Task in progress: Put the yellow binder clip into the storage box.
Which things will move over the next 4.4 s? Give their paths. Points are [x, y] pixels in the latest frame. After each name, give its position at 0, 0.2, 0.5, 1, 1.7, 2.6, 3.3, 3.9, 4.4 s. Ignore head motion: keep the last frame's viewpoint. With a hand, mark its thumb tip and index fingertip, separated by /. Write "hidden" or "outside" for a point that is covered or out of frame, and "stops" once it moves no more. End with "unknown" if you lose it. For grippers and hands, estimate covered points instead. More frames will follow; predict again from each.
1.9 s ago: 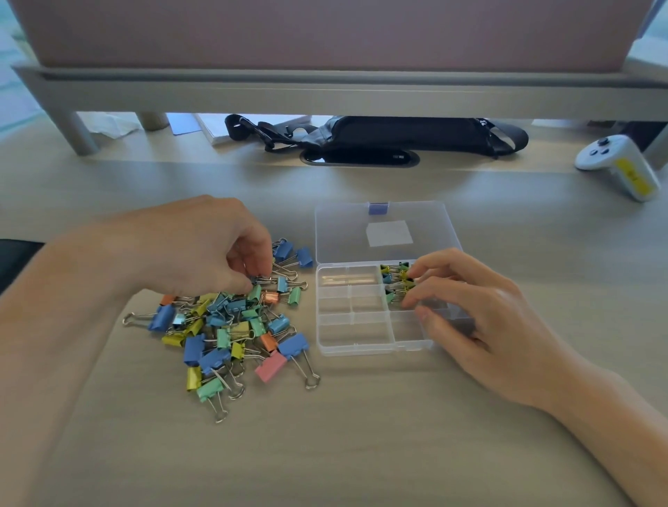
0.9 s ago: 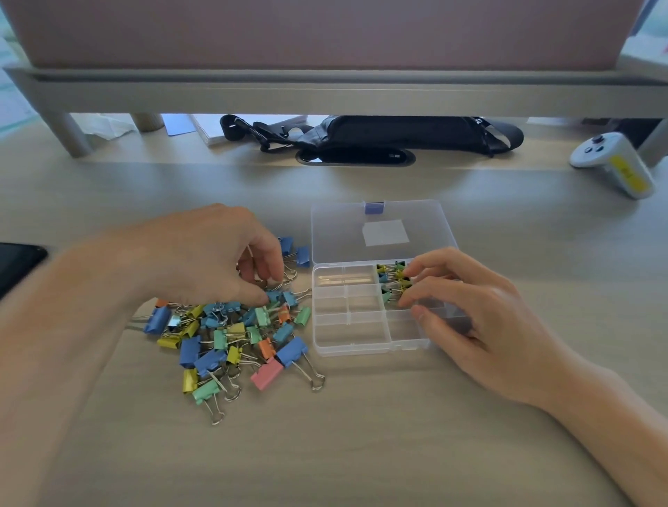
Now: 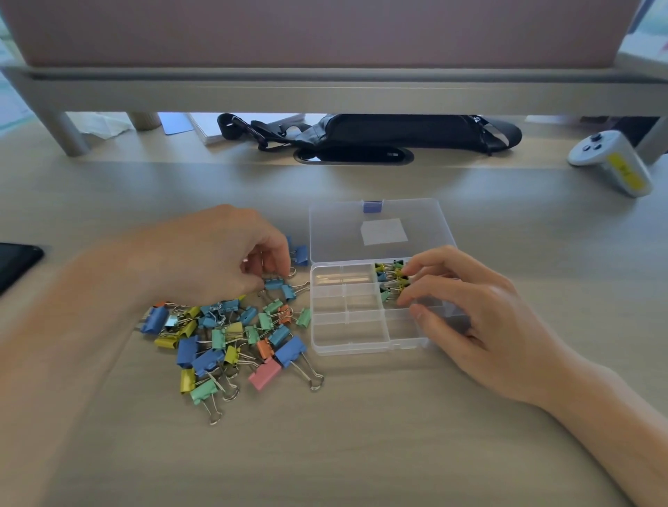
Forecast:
small blue binder clip: [273, 284] [278, 281] [280, 266] [402, 286] [410, 296] [408, 300] hidden hidden hidden
left hand: [271, 283]/[290, 275] [281, 284]/[291, 278] [287, 275]/[287, 265] [398, 286]/[405, 281] [406, 299]/[409, 280] [396, 305]/[399, 307] [339, 250]/[350, 252] [280, 298]/[282, 286] [284, 313]/[281, 300]
right hand: [416, 305]/[403, 308] [417, 305]/[402, 309] [416, 304]/[403, 309] [417, 304]/[402, 303] [420, 292]/[417, 284] [426, 293]/[413, 293] [419, 300]/[412, 304] [400, 313]/[406, 305] [404, 312]/[405, 305]

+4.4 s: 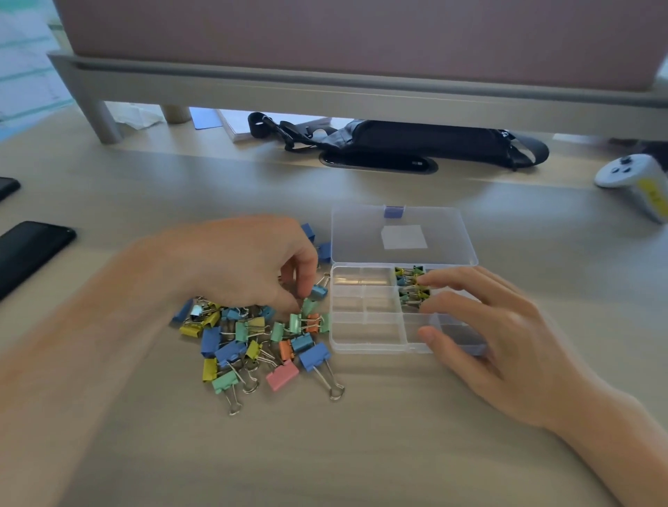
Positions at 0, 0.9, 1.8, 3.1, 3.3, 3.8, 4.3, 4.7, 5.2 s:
light green binder clip: [308, 306] [405, 255] [414, 303] stops
small blue binder clip: [302, 342] [302, 342] [302, 342] [302, 342] [302, 342] [302, 342] [303, 337] [332, 296] [433, 288]
left hand: [306, 312]/[304, 299] [411, 265]/[422, 252] [413, 301]/[422, 303] [330, 331]/[328, 296] [351, 342]/[339, 306] [339, 317]/[340, 294] [310, 350]/[322, 324] [332, 304]/[328, 293] [425, 293]/[434, 284]
right hand: [426, 321]/[426, 314] [455, 289]/[455, 283] [446, 306]/[446, 304] [445, 304]/[431, 308] [446, 301]/[432, 308] [450, 300]/[432, 307] [448, 303]/[433, 307] [449, 302]/[432, 307] [454, 297]/[436, 300]

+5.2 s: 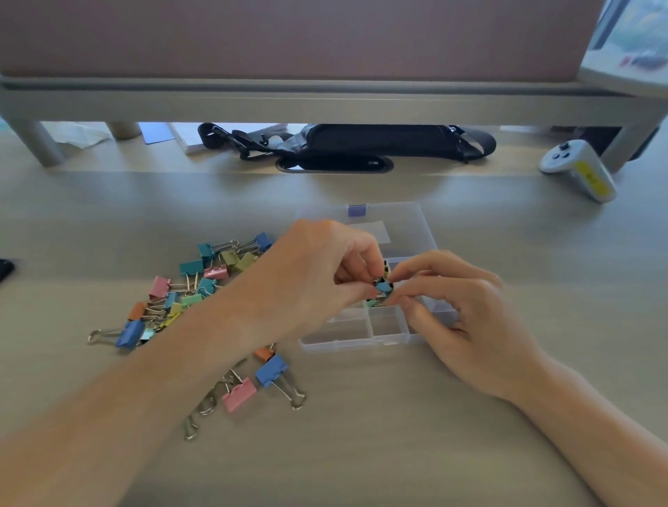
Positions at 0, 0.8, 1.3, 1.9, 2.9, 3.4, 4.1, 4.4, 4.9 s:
small blue binder clip: [383, 286] [382, 302] [390, 301] stops
left hand: [377, 292]/[385, 283] [372, 295]/[393, 295] [384, 294]/[394, 278] [372, 301]/[384, 289] [367, 306]/[376, 303] [360, 316]/[371, 321] [352, 324]/[371, 315] [347, 321]/[373, 300] [351, 314]/[373, 299]
right hand: [407, 293]/[391, 298] [410, 293]/[391, 298] [396, 298]/[398, 288] [404, 293]/[401, 293] [402, 290]/[398, 291] [400, 297]/[399, 287] [410, 302]/[403, 300] [421, 305]/[402, 296] [415, 302]/[401, 293]

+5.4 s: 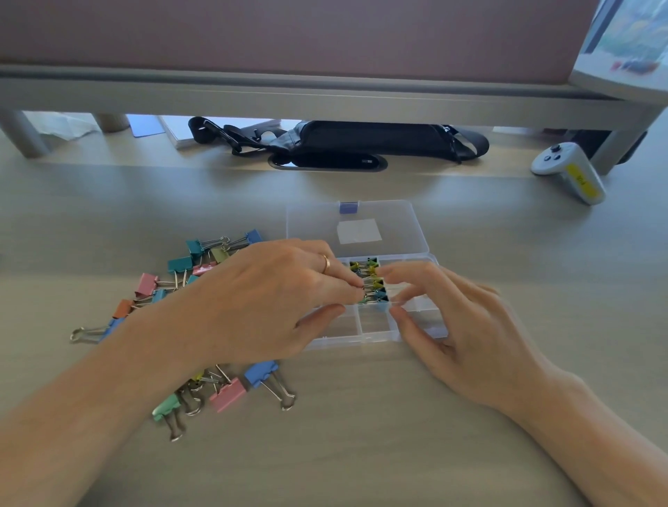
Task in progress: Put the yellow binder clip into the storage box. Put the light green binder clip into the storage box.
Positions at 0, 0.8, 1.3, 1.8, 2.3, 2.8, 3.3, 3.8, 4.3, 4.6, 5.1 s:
light green binder clip: hidden [267, 315] [267, 315] [267, 314] [348, 274] [379, 301] [379, 305] [379, 303] [366, 311] stops
left hand: [342, 311]/[364, 300] [279, 299]/[287, 297] [251, 320]/[254, 297] [278, 325]/[273, 308] [361, 290]/[354, 271] [367, 295]/[382, 285] [367, 293]/[387, 297] [371, 307]/[379, 279] [276, 234]/[277, 228] [199, 278]/[211, 276] [221, 300]/[225, 292]
right hand: [398, 306]/[387, 281] [380, 312]/[367, 295] [372, 315]/[373, 289] [373, 309]/[370, 288] [417, 273]/[403, 260] [390, 299]/[401, 267] [395, 305]/[396, 292] [393, 304]/[388, 300] [378, 320]/[384, 304] [372, 327]/[379, 304] [370, 327]/[379, 305]

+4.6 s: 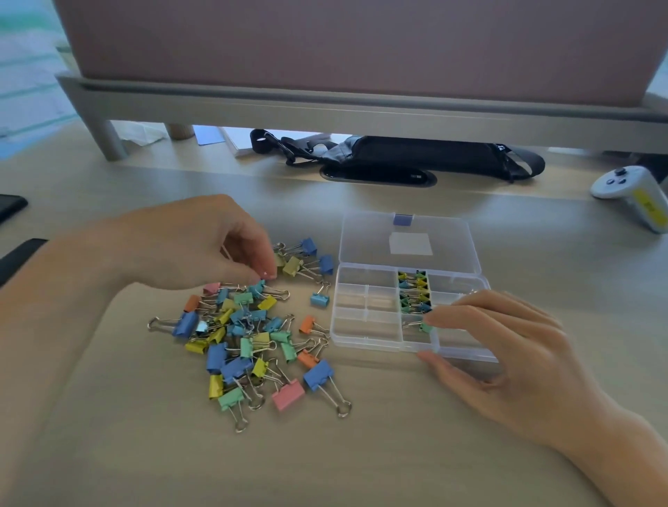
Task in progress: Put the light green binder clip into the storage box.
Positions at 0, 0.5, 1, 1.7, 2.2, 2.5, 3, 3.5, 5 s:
yellow binder clip: [266, 303] [273, 303] [295, 293] [411, 296] [412, 321] [408, 325] [409, 329] [401, 327] [400, 324]
left hand: [264, 281]/[276, 279] [280, 303]/[284, 296] [301, 293]/[304, 292] [419, 306]/[429, 294] [411, 321]/[416, 317] [410, 323]/[412, 320] [408, 317]/[408, 319] [384, 310]/[399, 307] [328, 305]/[341, 297]
right hand: [428, 343]/[435, 320] [427, 343]/[435, 321] [426, 343]/[428, 320] [436, 325]/[438, 311] [444, 325]/[434, 327] [426, 337]/[418, 338] [427, 337]/[408, 339] [426, 335]/[408, 336] [438, 326]/[436, 319]

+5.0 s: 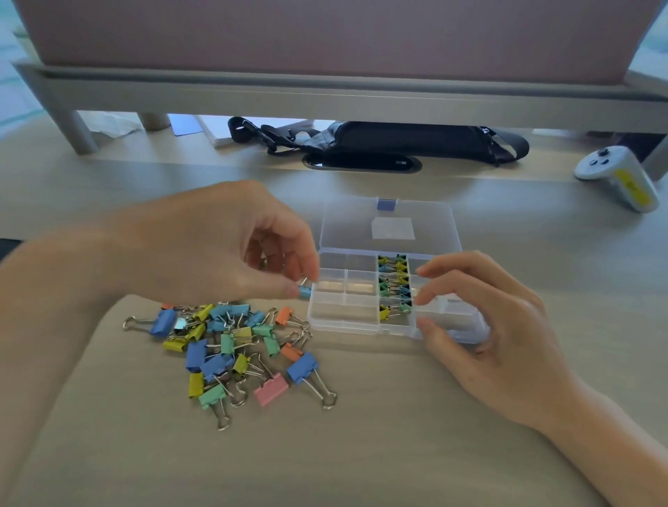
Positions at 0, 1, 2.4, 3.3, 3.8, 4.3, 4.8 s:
light green binder clip: [262, 330] [333, 268] [405, 303] hidden hidden hidden hidden
yellow binder clip: [241, 364] [241, 364] [241, 364] [241, 364] [241, 364] [275, 298] [394, 314]
left hand: [309, 296]/[322, 288] [347, 297]/[340, 271] [406, 316]/[411, 295] [298, 343]/[306, 333] [230, 418]/[264, 376] [289, 302]/[293, 299] [396, 308]/[403, 311]
right hand: [423, 314]/[422, 307] [447, 285]/[430, 281] [414, 317]/[411, 323] stops

